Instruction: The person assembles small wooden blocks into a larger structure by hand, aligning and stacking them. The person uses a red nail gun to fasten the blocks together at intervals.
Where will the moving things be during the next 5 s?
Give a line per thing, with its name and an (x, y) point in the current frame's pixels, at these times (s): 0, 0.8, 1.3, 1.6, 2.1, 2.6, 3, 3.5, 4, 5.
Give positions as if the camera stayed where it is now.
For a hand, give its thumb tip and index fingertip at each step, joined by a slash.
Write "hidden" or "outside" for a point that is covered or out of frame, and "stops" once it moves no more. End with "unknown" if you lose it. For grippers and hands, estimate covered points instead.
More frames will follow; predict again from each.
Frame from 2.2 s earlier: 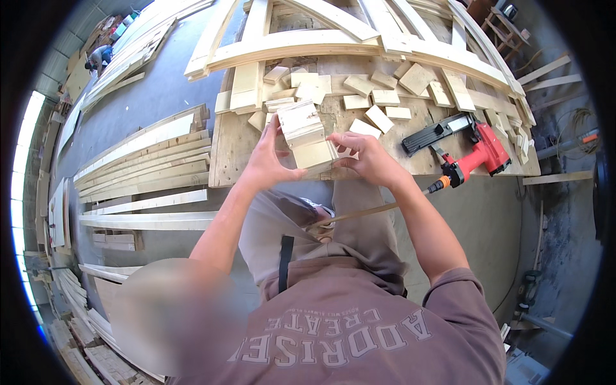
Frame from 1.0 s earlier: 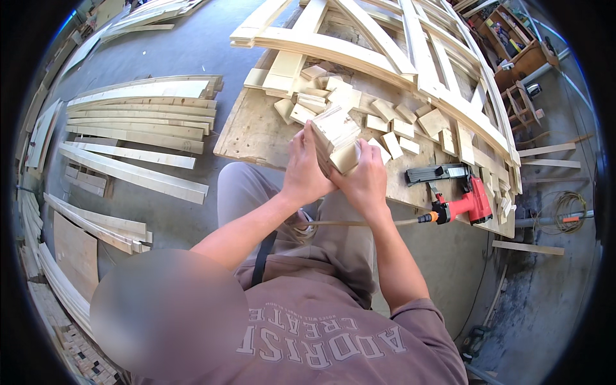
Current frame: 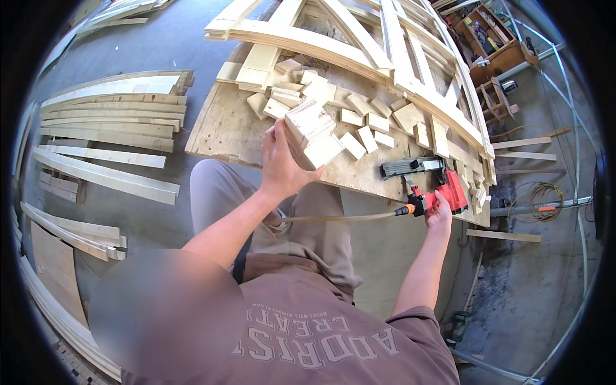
red nail gun: (441, 191) (458, 172) (384, 161) (380, 155) (429, 149) (431, 163) (424, 160) (381, 143) (363, 115) (416, 124)
wooden block assembly: (313, 133) (318, 131) (318, 132) (317, 131) (318, 128) (332, 142) (324, 141) (311, 150) (310, 149) (316, 145)
left hand: (319, 165)/(282, 117) (325, 164)/(286, 116) (325, 166)/(286, 116) (324, 166)/(288, 118) (323, 159)/(287, 110) (325, 126)/(313, 110) (321, 161)/(313, 123) (296, 169)/(294, 137) (292, 158)/(295, 141) (292, 163)/(289, 135)
right hand: (436, 187)/(432, 189) (443, 199)/(438, 172) (388, 201)/(392, 201) (388, 195)/(395, 200) (423, 185)/(420, 168) (421, 202)/(421, 179) (415, 202)/(415, 194) (387, 188)/(388, 184) (383, 159)/(386, 160) (421, 159)/(421, 142)

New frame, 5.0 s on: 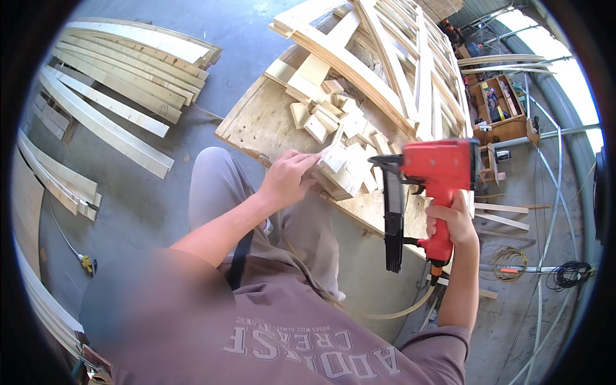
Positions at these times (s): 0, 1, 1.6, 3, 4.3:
red nail gun: (433, 181) (422, 232) stops
wooden block assembly: (339, 170) (349, 168) (352, 170) (338, 156) (342, 156)
small wooden block: (369, 180) (369, 180) hidden (341, 179) (347, 179)
left hand: (311, 180)/(318, 153) (331, 186)/(332, 148) (320, 197)/(335, 145) (316, 189)/(320, 135) (330, 184)/(324, 140)
right hand: (429, 210)/(431, 195) (427, 236)/(416, 247) (348, 194)/(368, 166) (327, 191)/(346, 186) (345, 186)/(349, 182)

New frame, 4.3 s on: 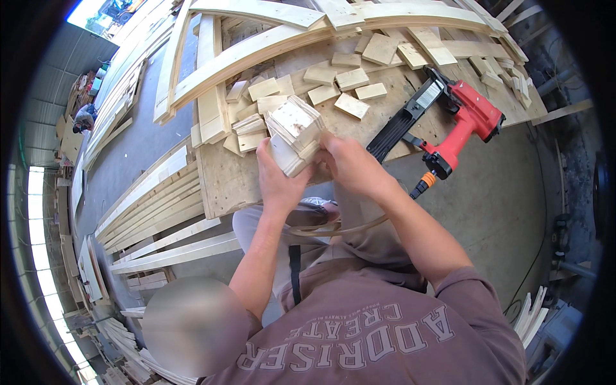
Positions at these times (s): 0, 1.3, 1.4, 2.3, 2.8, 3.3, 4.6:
wooden block assembly: (294, 134) (302, 147) (302, 147) (290, 133) stops
small wooden block: (314, 149) hidden hidden (320, 161) (318, 165) (315, 164) (327, 147)
left hand: (314, 162)/(268, 139) (302, 153)/(302, 148) (303, 153)/(303, 147) (300, 142)/(303, 147) (299, 142)/(291, 147) (303, 147)/(290, 144) (300, 153)/(291, 148)
right hand: (322, 155)/(323, 146) (320, 173)/(303, 127) (321, 174)/(304, 129) (318, 178)/(329, 138) (313, 182)/(327, 143) (310, 179)/(323, 143) (324, 163)/(335, 124)

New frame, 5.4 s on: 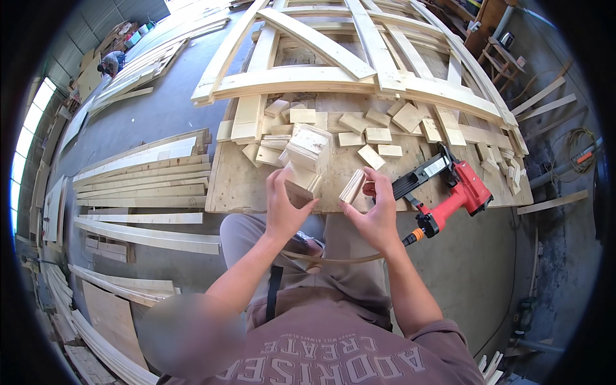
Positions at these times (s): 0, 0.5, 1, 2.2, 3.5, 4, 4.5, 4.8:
wooden block assembly: (307, 161) (310, 167) (315, 164) (317, 159) (324, 159) (324, 163) stops
small wooden block: (352, 186) (350, 189) (351, 191) (345, 184) (333, 184) (335, 186) stops
left hand: (314, 200)/(290, 167) (314, 204)/(284, 161) (320, 199)/(289, 147) (320, 190)/(320, 129) (328, 189)/(328, 140) (326, 186)/(321, 144) (327, 184)/(315, 156) (326, 184)/(313, 155)
right hand: (343, 204)/(364, 172) (338, 206)/(362, 178) (338, 208)/(361, 181) (342, 201)/(340, 180) (346, 199)/(346, 189) (327, 191)/(339, 186) (327, 190)/(340, 184) (332, 197)/(351, 180)

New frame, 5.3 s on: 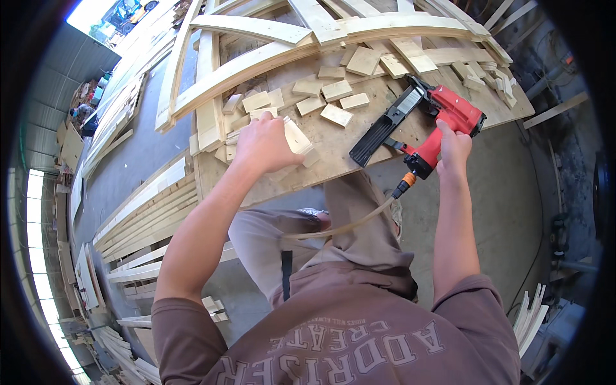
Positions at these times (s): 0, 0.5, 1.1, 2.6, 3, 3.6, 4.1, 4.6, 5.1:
red nail gun: (441, 117) (470, 129) (461, 110) (323, 94) (320, 93) (302, 106) (303, 108) (302, 104) (298, 103)
wooden block assembly: (293, 139) (292, 140) (278, 145) (309, 165) (310, 165) (311, 165) (316, 162) (310, 162) (305, 165)
left hand: (298, 159)/(277, 135) (298, 158)/(276, 134) (294, 137)/(270, 132) (309, 154)/(293, 135) (307, 154)/(292, 136) (310, 154)/(291, 150) (315, 154)/(300, 133) (311, 154)/(296, 133) (304, 171)/(284, 153)
right hand: (436, 119)/(440, 124) (448, 149)/(451, 142) (449, 161)/(451, 160) (368, 133)/(374, 134) (364, 127)/(375, 131) (349, 123)/(320, 110) (351, 127)/(321, 116) (352, 122)/(328, 111) (350, 125)/(327, 115)

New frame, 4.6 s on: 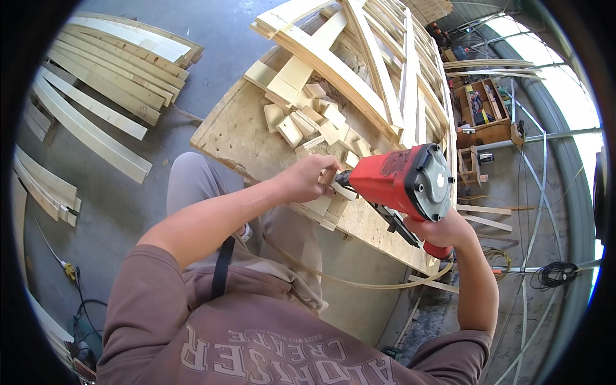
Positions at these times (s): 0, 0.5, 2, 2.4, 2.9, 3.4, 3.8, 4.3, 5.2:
red nail gun: (399, 188) (400, 185) (409, 196) (439, 224) (409, 206) (424, 214) (433, 250) (397, 245) (413, 239)
wooden block assembly: (325, 197) (321, 195) (323, 196) (327, 195) (327, 195) (330, 188) (315, 189) (309, 205) (306, 206)
left hand: (332, 193)/(338, 171) (317, 199)/(311, 169) (318, 198)/(309, 177) (319, 192)/(322, 159) (331, 190)/(337, 167) (331, 187)/(330, 145) (310, 204)/(291, 171) (301, 220)/(301, 178) (293, 196)/(307, 176)
right hand: (407, 223)/(400, 203) (406, 224)/(400, 206) (415, 232)/(413, 212) (426, 249)/(428, 241) (409, 239)/(405, 216) (417, 246)/(419, 234) (427, 249)/(425, 257) (397, 243)/(389, 246) (410, 244)/(406, 244)

